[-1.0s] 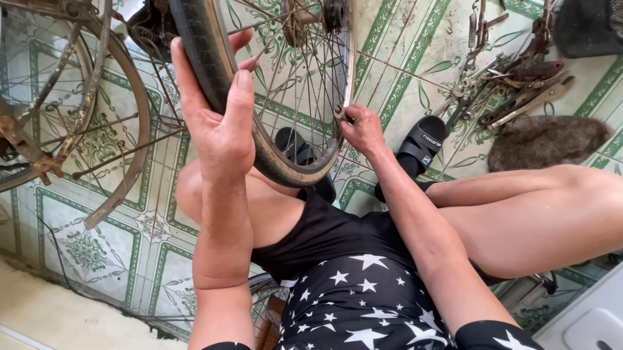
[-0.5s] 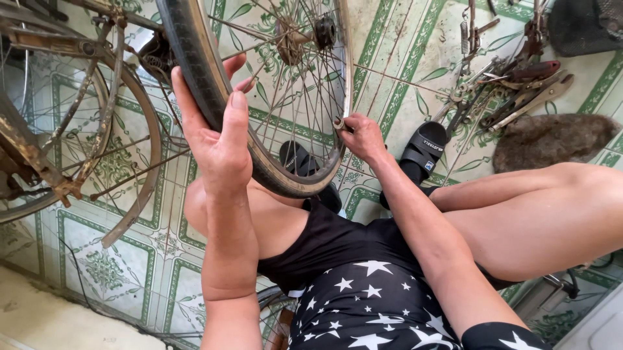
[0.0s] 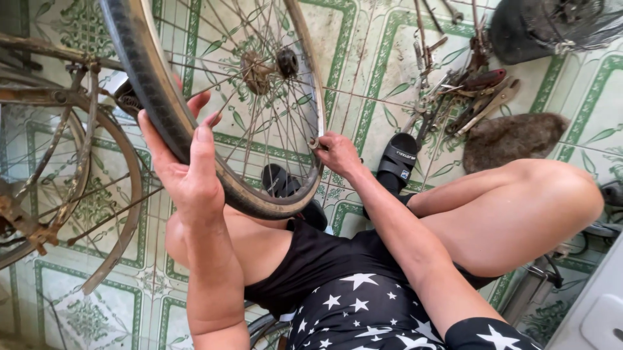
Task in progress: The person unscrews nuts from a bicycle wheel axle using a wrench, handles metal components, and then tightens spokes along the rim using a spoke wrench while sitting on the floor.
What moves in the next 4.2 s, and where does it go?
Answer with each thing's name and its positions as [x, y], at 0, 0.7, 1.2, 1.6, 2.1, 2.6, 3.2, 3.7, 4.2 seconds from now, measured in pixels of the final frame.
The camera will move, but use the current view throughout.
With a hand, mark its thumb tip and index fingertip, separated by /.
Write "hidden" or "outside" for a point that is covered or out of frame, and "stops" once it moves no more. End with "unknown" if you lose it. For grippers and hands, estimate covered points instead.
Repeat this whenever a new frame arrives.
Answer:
bicycle wheel: [234, 78] [232, 76] [249, 71] [280, 75] [283, 74] [250, 66] [245, 77] [250, 94] [252, 95]
small metal wrench: [319, 146] [319, 146] [326, 150] [317, 141] [315, 139] [322, 149] [320, 152] [327, 148] [333, 143]
left hand: [199, 129]/[160, 93] [202, 131]/[162, 94] [209, 132]/[164, 98] [196, 142]/[223, 119] [225, 149]/[205, 109] [209, 141]/[159, 99] [210, 144]/[168, 106] [212, 137]/[172, 104] [215, 136]/[173, 100]
right hand: [316, 149]/[315, 144] [318, 150]/[316, 145] [325, 155]/[322, 148] [319, 147]/[316, 143] [317, 146]/[317, 143] [323, 155]/[323, 150] [320, 158]/[318, 153] [325, 150]/[325, 147] [329, 149]/[329, 145]

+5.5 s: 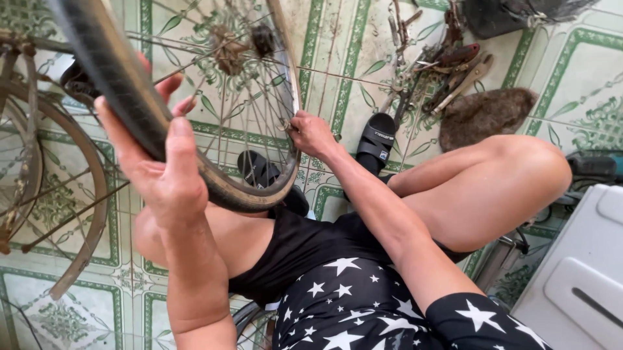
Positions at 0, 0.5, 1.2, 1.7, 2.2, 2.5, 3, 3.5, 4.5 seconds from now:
bicycle wheel: [204, 63] [205, 76] [203, 71] [185, 53] [198, 29] [211, 24] [221, 36] [230, 47] hidden
small metal wrench: [293, 126] [282, 129] [307, 117] outside outside [567, 55] [423, 136] [417, 161] [417, 161]
rusty hammer: [543, 222] [543, 222] [543, 222] [543, 222] [543, 222] [543, 222] [543, 222] [543, 222] [493, 222]
left hand: [175, 123]/[115, 81] [184, 120]/[126, 81] [181, 120]/[127, 79] [156, 139]/[98, 89] [150, 127]/[77, 67] [145, 134]/[60, 71] unknown
right hand: [290, 130]/[294, 130] [287, 129]/[293, 129] [306, 116]/[309, 118] outside outside [499, 60]/[501, 65] [372, 137]/[375, 134] [413, 170]/[428, 166] [418, 246]/[444, 246]

